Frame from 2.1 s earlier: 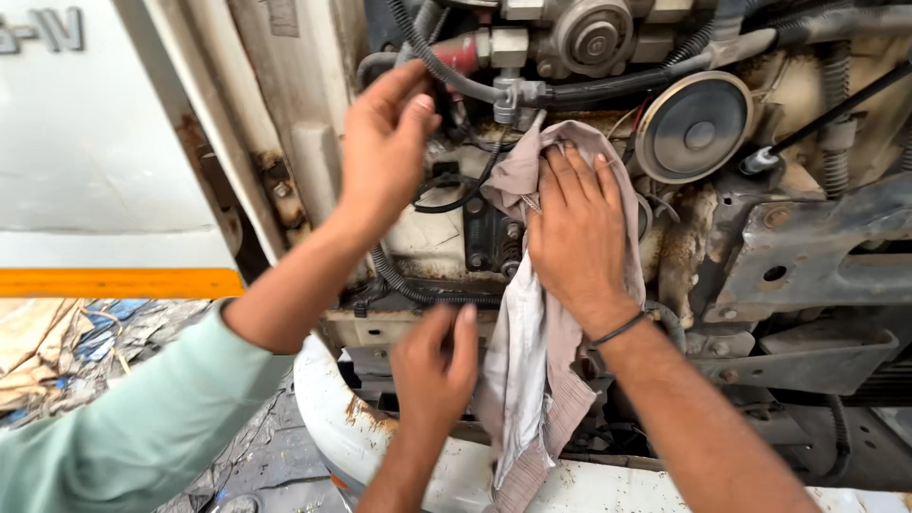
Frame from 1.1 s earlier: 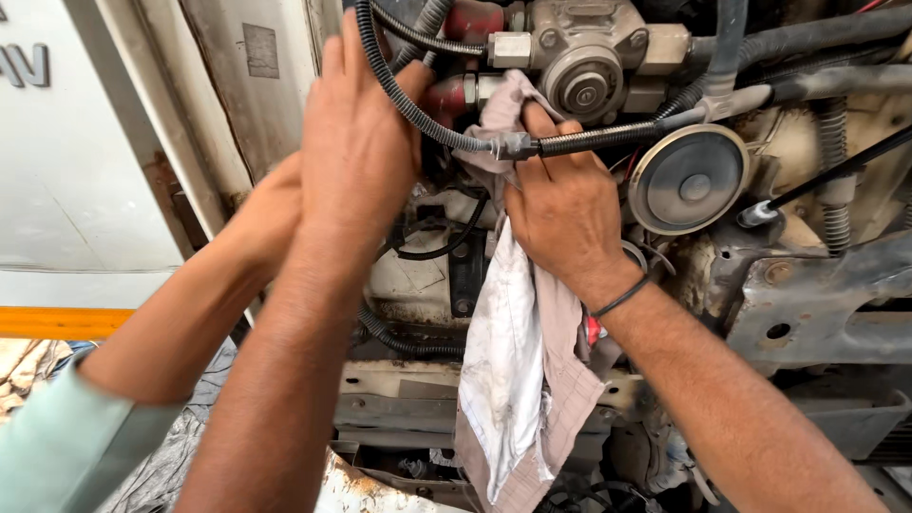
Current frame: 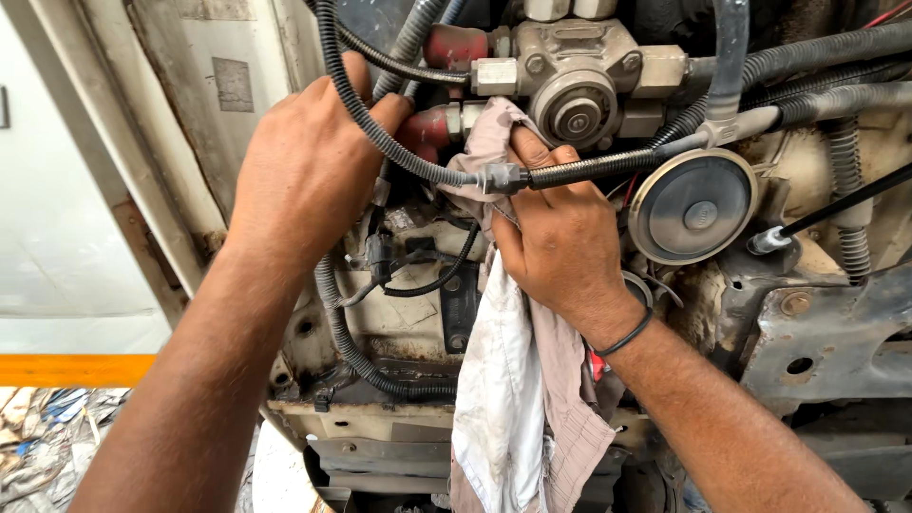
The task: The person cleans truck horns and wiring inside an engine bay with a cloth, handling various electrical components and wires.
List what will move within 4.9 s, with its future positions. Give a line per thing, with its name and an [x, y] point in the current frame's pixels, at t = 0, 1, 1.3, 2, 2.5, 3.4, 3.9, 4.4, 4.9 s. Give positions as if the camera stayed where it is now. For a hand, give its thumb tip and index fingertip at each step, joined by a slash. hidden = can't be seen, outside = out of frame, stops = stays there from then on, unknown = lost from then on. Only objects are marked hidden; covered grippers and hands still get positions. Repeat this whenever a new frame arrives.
pinkish-brown and white cloth: [522, 331] [523, 342] [522, 344] [520, 351] [508, 344] [492, 381] [494, 379] [490, 401] [504, 359]
left hand: [368, 139]/[384, 110] [428, 142]/[415, 115] [431, 135]/[423, 114] [437, 127]/[423, 104] [430, 128]/[424, 107] [445, 134]/[433, 125] [440, 129]/[423, 126] [443, 127]/[425, 108] [441, 123]/[424, 102]
right hand: [499, 212]/[510, 181] [503, 214]/[508, 167] [499, 213]/[511, 181] [491, 220]/[495, 175] [467, 191]/[473, 124] [485, 219]/[504, 191] [491, 217]/[499, 173] [523, 273]/[522, 231] [514, 199]/[537, 154]

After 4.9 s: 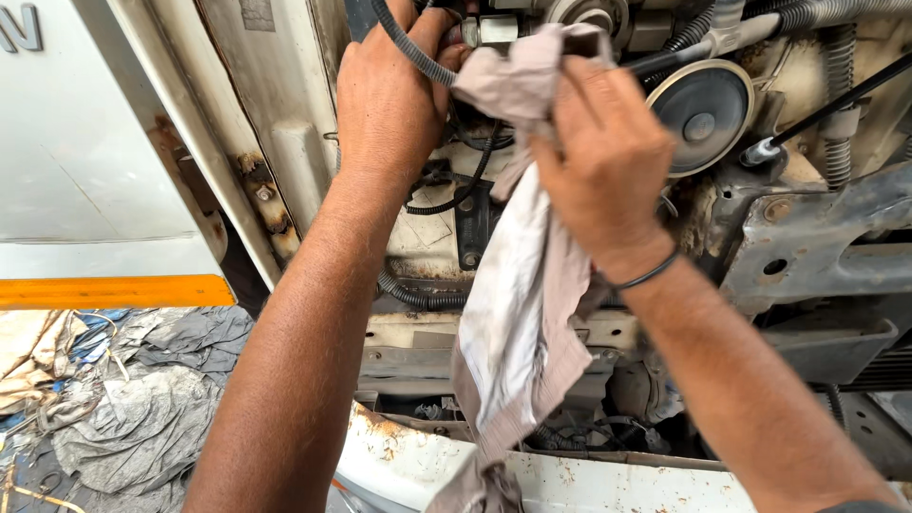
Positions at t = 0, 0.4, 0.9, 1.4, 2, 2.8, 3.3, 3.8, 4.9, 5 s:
pinkish-brown and white cloth: [524, 271] [536, 265] [542, 274] [576, 286] [515, 406] hidden hidden [540, 388] [529, 420] [525, 421]
left hand: [462, 43]/[444, 21] [461, 43]/[445, 15] [466, 44]/[443, 23] [466, 48]/[446, 27] [468, 72]/[449, 44] outside outside outside [363, 351]/[261, 331] [408, 320]/[360, 288]
right hand: [534, 120]/[558, 72] [554, 114]/[573, 78] [558, 109]/[575, 78] [625, 151]/[639, 126] [556, 333]/[553, 303] unknown

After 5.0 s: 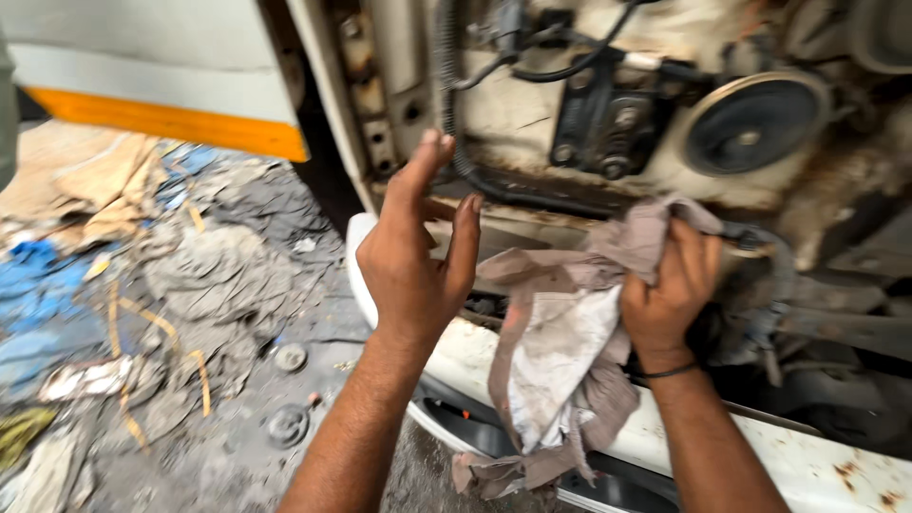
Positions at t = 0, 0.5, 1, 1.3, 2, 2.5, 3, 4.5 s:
pinkish-brown and white cloth: [567, 339] [661, 333] [659, 286] [673, 271] [655, 278] [661, 270] [684, 257] [657, 307]
left hand: [472, 199]/[427, 144] [677, 181]/[680, 159] [645, 317]/[632, 316] [612, 300]/[598, 307] [598, 291]/[586, 302] [589, 283]/[578, 297] [586, 280]/[577, 298] [599, 300]/[578, 291]
right hand: [640, 251]/[650, 223] [787, 258]/[818, 210] [651, 211]/[678, 170] [697, 177]/[712, 144] [745, 197]/[775, 188] [678, 145]/[724, 105] [796, 125]/[813, 98] [692, 170]/[700, 162]

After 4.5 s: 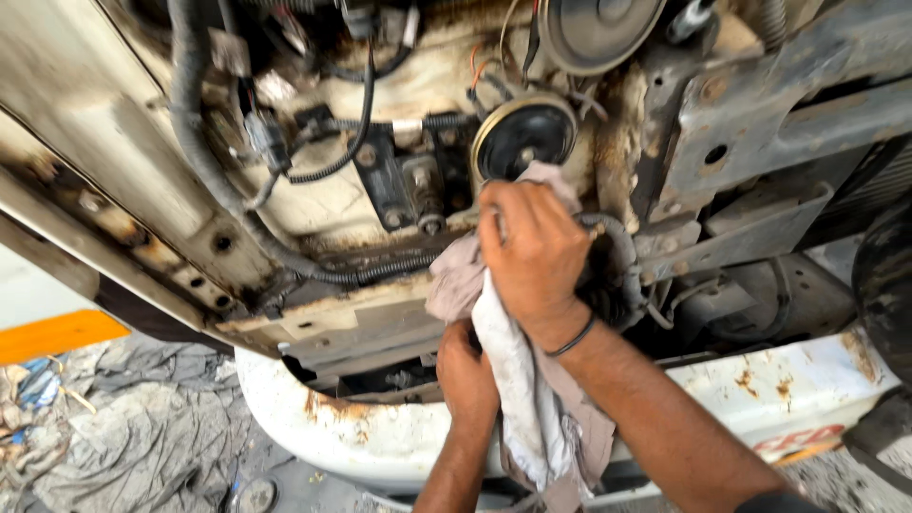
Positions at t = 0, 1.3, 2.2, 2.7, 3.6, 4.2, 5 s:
pinkish-brown and white cloth: [520, 342] [605, 241] [627, 189] [634, 210] [613, 238] [606, 220] [603, 212]
left hand: [496, 327]/[477, 324] [531, 23]/outside [527, 11]/outside [525, 15]/outside [533, 9]/outside [517, 27]/outside [528, 25]/outside
right hand: [493, 200]/[492, 194] outside outside [659, 23]/outside [606, 85]/[620, 37] [612, 87]/[601, 51] [592, 77]/[590, 45]

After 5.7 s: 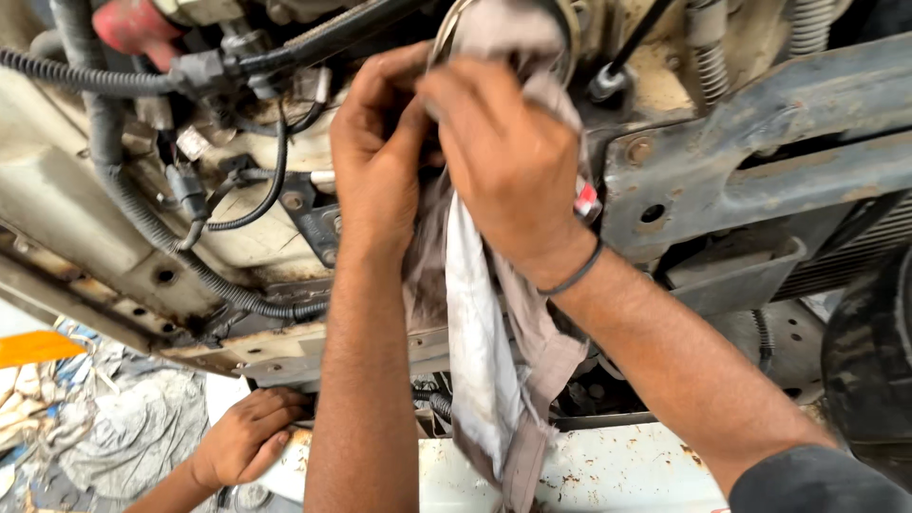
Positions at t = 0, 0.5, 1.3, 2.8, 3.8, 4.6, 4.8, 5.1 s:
pinkish-brown and white cloth: [492, 285] [485, 283] [520, 264] [510, 288] [494, 299] [510, 261] [506, 249] [501, 296]
left hand: [428, 92]/[429, 50] [413, 106]/[429, 49] [434, 87]/[428, 58] [443, 85]/[434, 60] [435, 89]/[433, 61] stops
right hand: [450, 116]/[437, 91] [447, 110]/[435, 79] [558, 93]/[557, 57] [521, 134]/[518, 121] [503, 159]/[486, 138] [555, 93]/[545, 64] [540, 67]/[548, 25] [531, 148]/[547, 107]

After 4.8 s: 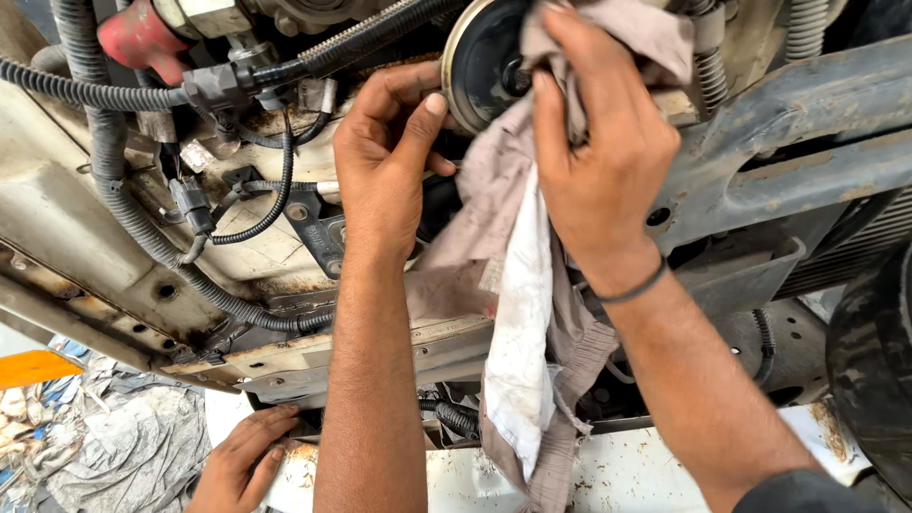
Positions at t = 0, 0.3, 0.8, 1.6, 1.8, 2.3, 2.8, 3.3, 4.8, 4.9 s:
pinkish-brown and white cloth: [520, 264] [515, 311] [493, 312] [489, 315] [491, 304] [514, 296] [521, 275] [503, 319] [511, 311] [517, 311]
right hand: [552, 78]/[561, 36] [541, 160]/[559, 119] [459, 123]/[447, 70] [482, 175]/[468, 125] [489, 163]/[475, 121] [545, 158]/[518, 124] [598, 109]/[586, 63] [544, 192]/[544, 145] [572, 178]/[573, 117] [574, 194]/[570, 143]

